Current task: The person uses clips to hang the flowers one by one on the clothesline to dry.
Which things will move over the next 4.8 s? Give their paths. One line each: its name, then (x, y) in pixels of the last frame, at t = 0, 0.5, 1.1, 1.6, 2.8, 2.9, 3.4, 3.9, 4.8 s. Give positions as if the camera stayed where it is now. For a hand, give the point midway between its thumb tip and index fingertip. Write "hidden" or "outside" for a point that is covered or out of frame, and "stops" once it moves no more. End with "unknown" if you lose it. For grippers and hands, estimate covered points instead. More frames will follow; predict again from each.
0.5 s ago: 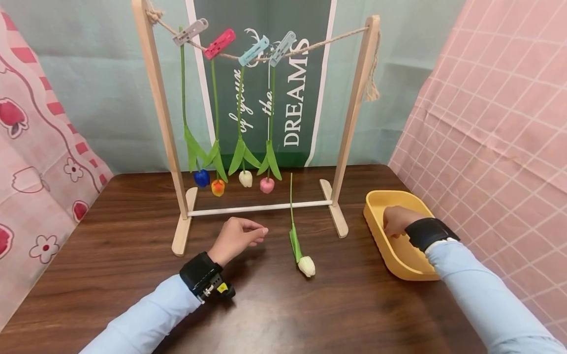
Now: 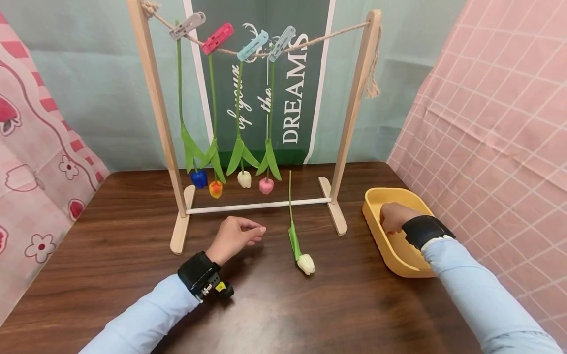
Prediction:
white tulip with green stem: (294, 238) (294, 238) (294, 238) (294, 238) (294, 238) (294, 238) (296, 239) (296, 237) (305, 231)
red clothespin: hidden hidden (392, 211) (398, 199) (391, 204) (390, 204) (384, 209) (381, 207) (377, 188)
left hand: (269, 232) (268, 232) (271, 230) (280, 220) (297, 213) (298, 214) (300, 217) (302, 212) (316, 202)

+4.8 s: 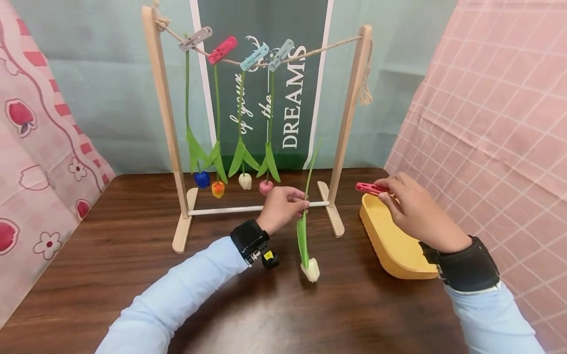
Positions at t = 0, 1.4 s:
white tulip with green stem: (302, 229) (301, 169)
red clothespin: (370, 189) (365, 114)
left hand: (313, 202) (311, 149)
right hand: (385, 195) (385, 115)

